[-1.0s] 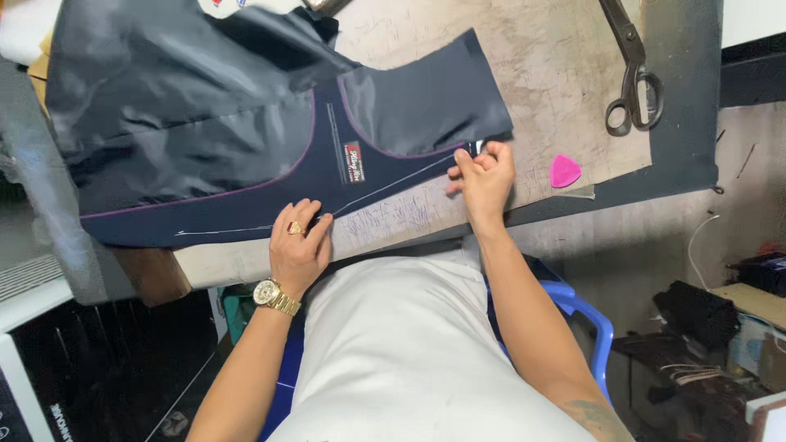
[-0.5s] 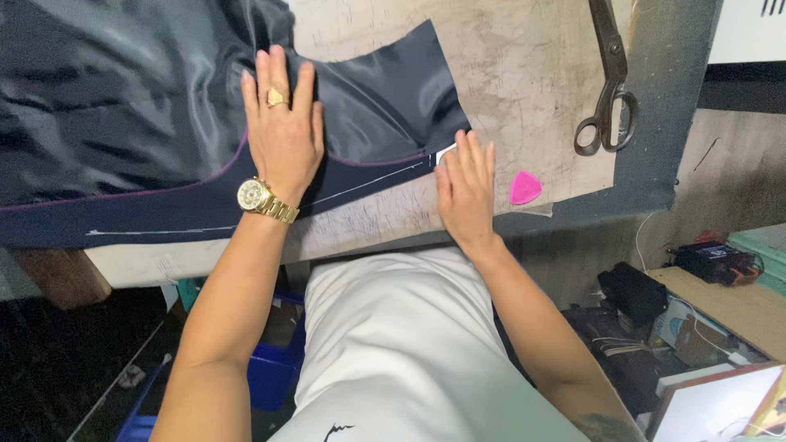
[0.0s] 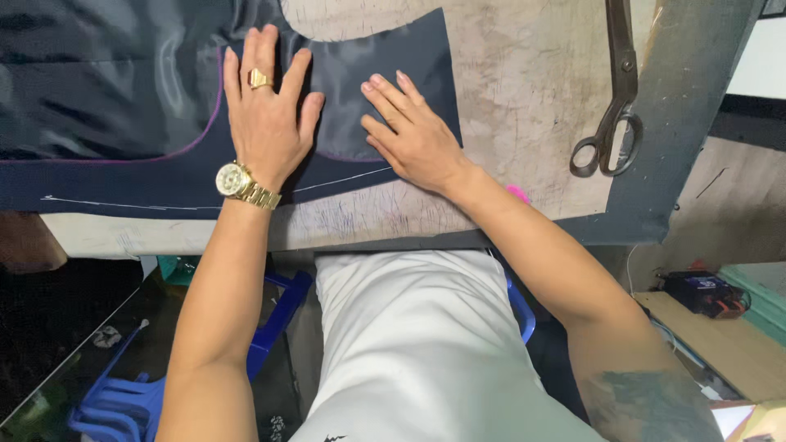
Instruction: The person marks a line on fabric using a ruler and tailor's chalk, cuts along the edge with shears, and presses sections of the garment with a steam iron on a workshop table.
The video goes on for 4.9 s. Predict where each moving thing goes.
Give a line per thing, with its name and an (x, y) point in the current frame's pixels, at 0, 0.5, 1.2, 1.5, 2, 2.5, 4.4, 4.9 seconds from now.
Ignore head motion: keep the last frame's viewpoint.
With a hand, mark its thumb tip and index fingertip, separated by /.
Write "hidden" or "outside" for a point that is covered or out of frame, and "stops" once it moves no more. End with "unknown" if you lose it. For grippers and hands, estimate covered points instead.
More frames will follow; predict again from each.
navy jacket panel with satin lining: (184, 104) (191, 98) (186, 104) (188, 105) (194, 109) (192, 106) (123, 71) (122, 82)
dark wooden block: hidden hidden hidden hidden hidden hidden outside (343, 116)
left hand: (309, 92)/(301, 56) (306, 71)/(291, 25) (330, 143)/(335, 123) (372, 189)/(380, 172) (395, 137)/(406, 122) (355, 143)/(331, 99) outside (326, 136)/(312, 85)
right hand: (390, 118)/(391, 103) (359, 125)/(353, 115) (511, 75)/(510, 51) (488, 165)/(484, 155) (454, 155)/(451, 152) (422, 177)/(417, 171) (392, 135)/(396, 122) (402, 98)/(402, 86)

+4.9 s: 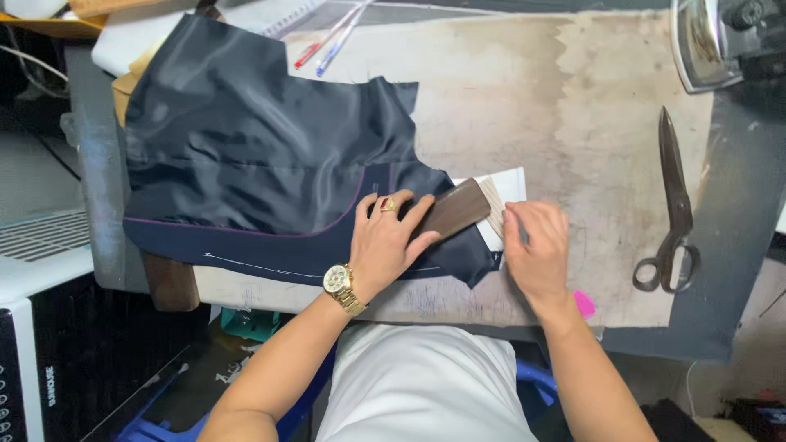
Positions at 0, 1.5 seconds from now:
red pen: (327, 37) (644, 356)
left hand: (435, 234)/(432, 196) (296, 23)/(284, 18)
right hand: (500, 212)/(501, 204) (648, 310)/(639, 353)

